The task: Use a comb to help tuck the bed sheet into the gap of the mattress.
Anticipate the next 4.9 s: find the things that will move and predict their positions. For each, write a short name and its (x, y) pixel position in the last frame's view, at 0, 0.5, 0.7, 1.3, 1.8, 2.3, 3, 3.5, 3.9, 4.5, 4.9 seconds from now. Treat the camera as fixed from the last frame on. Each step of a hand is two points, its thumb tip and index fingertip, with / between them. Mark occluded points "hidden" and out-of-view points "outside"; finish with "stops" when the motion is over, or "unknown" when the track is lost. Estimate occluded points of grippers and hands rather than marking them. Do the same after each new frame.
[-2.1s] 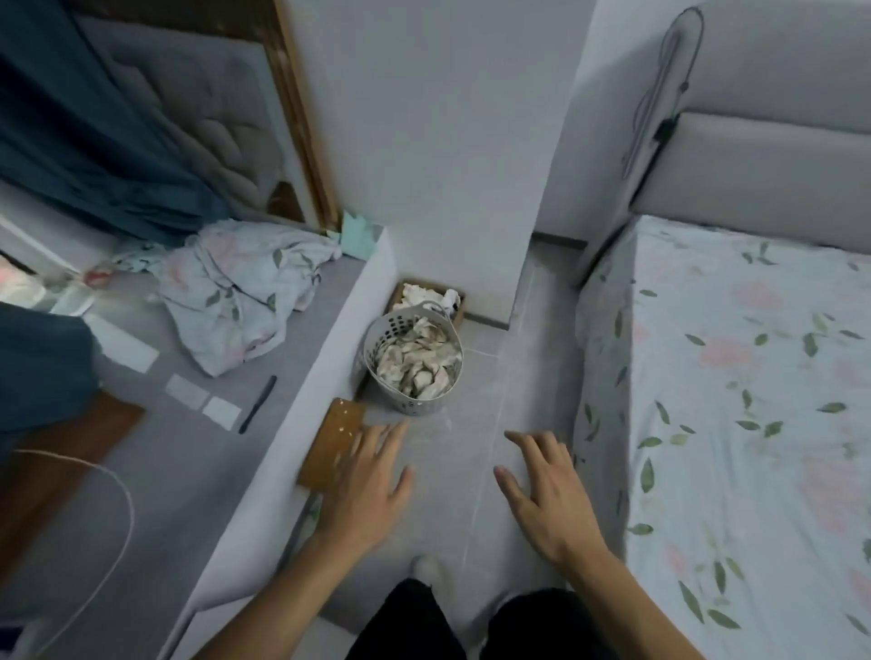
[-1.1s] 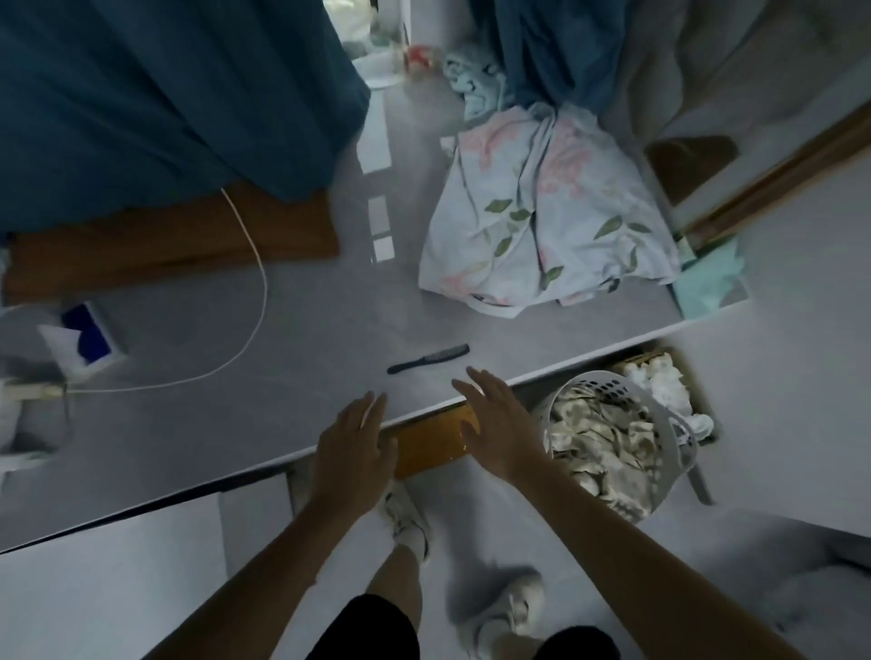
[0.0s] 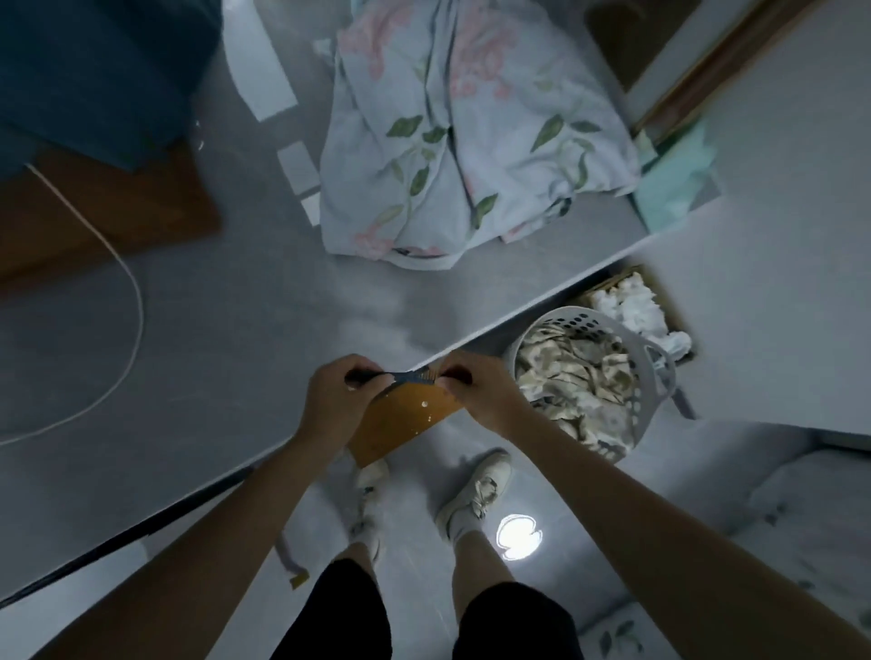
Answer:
dark blue comb: (406, 377) (779, 568) outside outside outside outside outside outside outside outside outside
floral bed sheet: (803, 558) (803, 558) (803, 558) (803, 558) (803, 558) (803, 558) (803, 558) outside outside outside outside
left hand: (385, 378)/(381, 380) (793, 550)/(791, 568) outside unknown
right hand: (440, 381)/(443, 384) outside outside unknown

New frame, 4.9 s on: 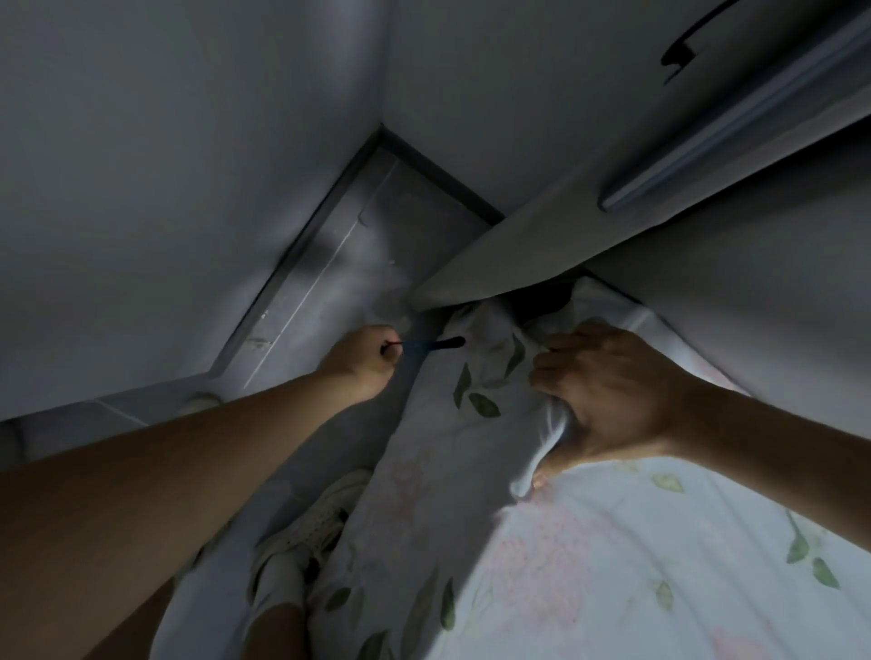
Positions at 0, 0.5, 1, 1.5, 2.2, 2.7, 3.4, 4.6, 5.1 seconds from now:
dark blue comb: (415, 347) (416, 362) (416, 375) (429, 370) (412, 392) (457, 401) (453, 403) (446, 366) (323, 451)
floral bed sheet: (585, 517) (544, 493) (545, 506) (537, 514) (535, 518) (535, 516) (541, 512) (547, 519) (558, 647)
left hand: (396, 343)/(392, 361) (489, 341)/(490, 335) (396, 375)/(399, 385) (412, 369)/(422, 371) (397, 391)/(407, 393) (463, 403)/(473, 401) (450, 406)/(452, 416) (438, 367)/(444, 377) (292, 461)/(289, 481)
right hand: (526, 474)/(558, 402) (523, 466)/(565, 406) (520, 464)/(563, 404) (519, 468)/(561, 404) (518, 465)/(562, 404) (516, 460)/(560, 403) (514, 460)/(561, 404) (510, 463)/(555, 406) (440, 579)/(429, 487)

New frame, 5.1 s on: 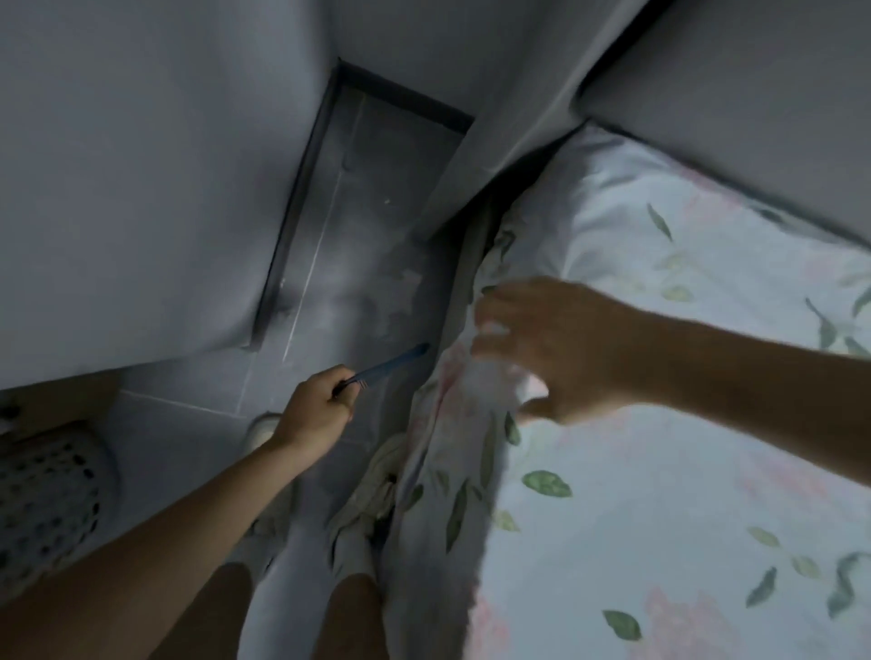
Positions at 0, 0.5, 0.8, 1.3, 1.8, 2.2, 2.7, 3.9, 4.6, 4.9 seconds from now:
dark blue comb: (377, 370) (382, 407) (421, 425) (449, 403) (344, 525) (356, 531) (433, 502) (324, 635) (336, 647) (341, 653)
floral bed sheet: (640, 442) (636, 509) (647, 530) (620, 542) (616, 565) (604, 587) (578, 640) outside outside outside
left hand: (351, 386)/(355, 401) (354, 414)/(357, 428) (402, 427)/(405, 438) (458, 415)/(462, 422) (322, 534)/(322, 552) (334, 541)/(332, 555) (441, 510)/(444, 510) (293, 646)/outside (417, 621)/(423, 624) (321, 659)/outside
right hand: (518, 422)/(485, 353) (484, 515)/(500, 452) (505, 554)/(534, 480) (505, 553)/(543, 487) outside/(407, 636) outside/(458, 650) outside outside outside outside

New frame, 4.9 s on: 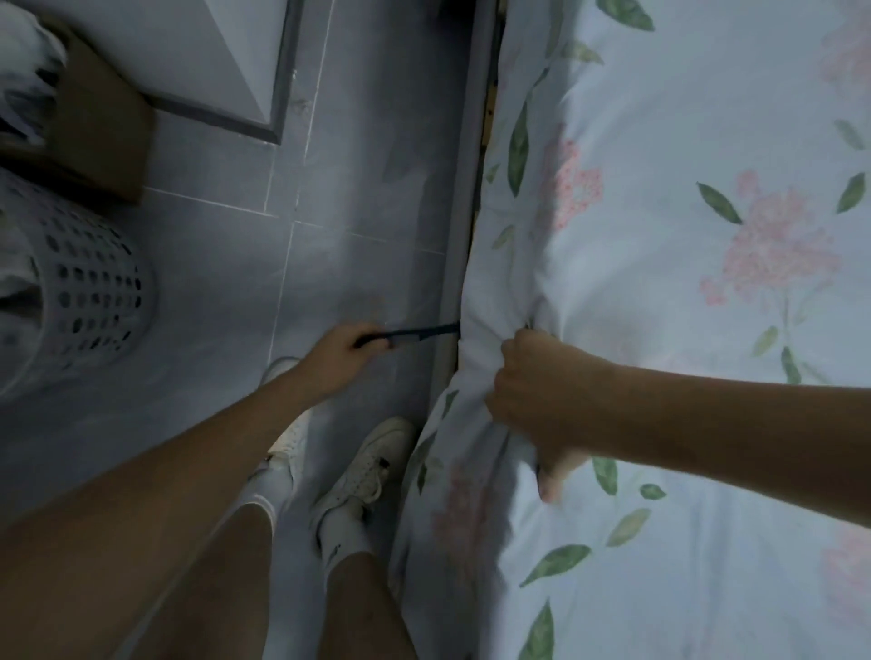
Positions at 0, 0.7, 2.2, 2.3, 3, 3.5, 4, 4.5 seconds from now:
dark blue comb: (403, 335) (359, 486) (314, 569) (325, 599) (357, 642) (430, 605) outside outside
floral bed sheet: (653, 333) (616, 587) outside outside outside outside outside outside
left hand: (384, 341)/(386, 354) (331, 496)/(335, 517) (279, 587)/(283, 603) (294, 610)/(297, 626) (332, 647)/outside (435, 617)/(441, 612) outside outside
right hand: (543, 504)/(523, 420) outside/(461, 576) outside/(429, 630) outside outside outside outside outside

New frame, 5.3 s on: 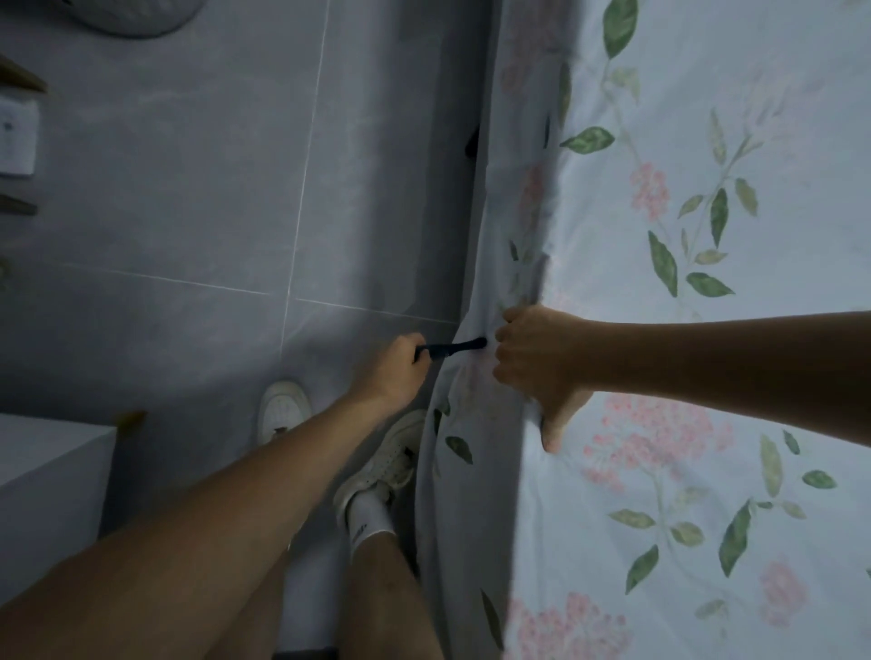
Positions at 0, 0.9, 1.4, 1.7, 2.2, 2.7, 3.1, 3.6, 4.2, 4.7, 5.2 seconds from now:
dark blue comb: (442, 350) (489, 349) (370, 450) (389, 495) (417, 498) (449, 484) (393, 495) (425, 484) (471, 613) outside outside
floral bed sheet: (660, 306) (675, 293) (648, 410) (651, 417) (640, 428) (645, 460) (658, 491) (615, 518) (657, 453) stops
left hand: (422, 349)/(423, 368) (500, 360)/(502, 368) (348, 455)/(358, 457) (363, 502)/(368, 514) (402, 500)/(406, 515) (457, 495)/(458, 501) (357, 522)/(363, 506) (425, 489)/(419, 500) (445, 629)/(445, 636) outside outside
right hand: (542, 456)/(529, 384) (592, 487)/(580, 388) (541, 457)/(508, 375) (521, 615)/(501, 557) (530, 608)/(517, 571) (536, 615)/(530, 573) (521, 641)/(507, 609) (487, 606)/(500, 601) outside outside outside

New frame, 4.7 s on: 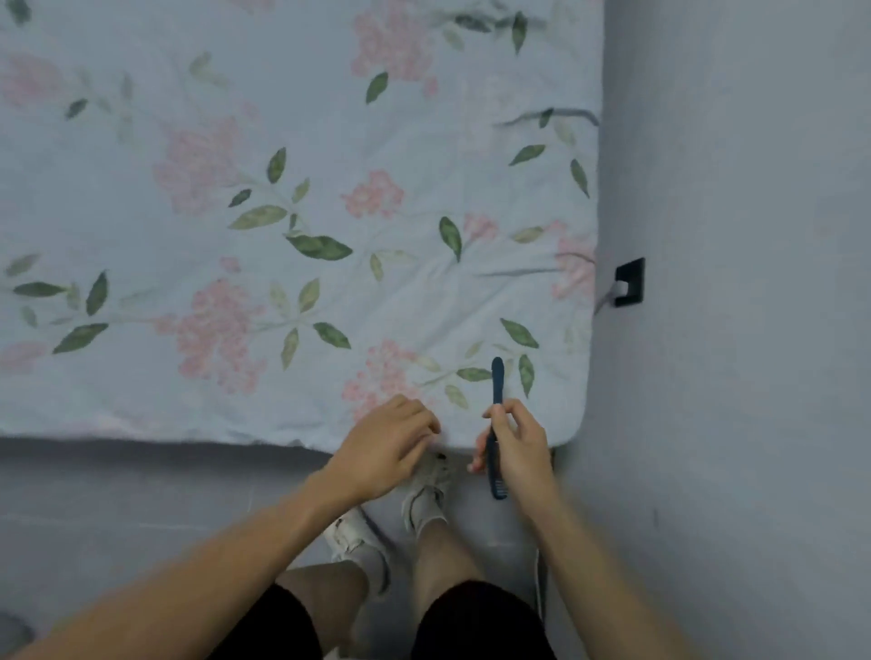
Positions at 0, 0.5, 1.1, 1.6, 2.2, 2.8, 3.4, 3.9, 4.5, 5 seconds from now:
dark blue comb: (497, 426) (482, 525) (475, 539) (499, 447) (488, 446) (530, 480) (530, 438) (524, 454) (517, 466) (510, 477)
floral bed sheet: (299, 225) (299, 225) (370, 252) (384, 241) (374, 257) (408, 277) (415, 277) (419, 285) (415, 282) (411, 283)
left hand: (431, 437)/(433, 437) (461, 429)/(508, 449) (486, 461)/(490, 431) (505, 473)/(502, 445) (496, 465)/(494, 440) (563, 465)/(584, 452) (605, 456)/(585, 414) (607, 459)/(589, 422) stops
right hand: (496, 409)/(488, 423) (477, 538)/(473, 537) (457, 551)/(454, 552) (497, 441)/(493, 436) (480, 430)/(478, 432) (524, 500)/(519, 494) (523, 436)/(523, 426) (521, 447)/(519, 438) (533, 406)/(520, 402) (509, 499)/(509, 496)

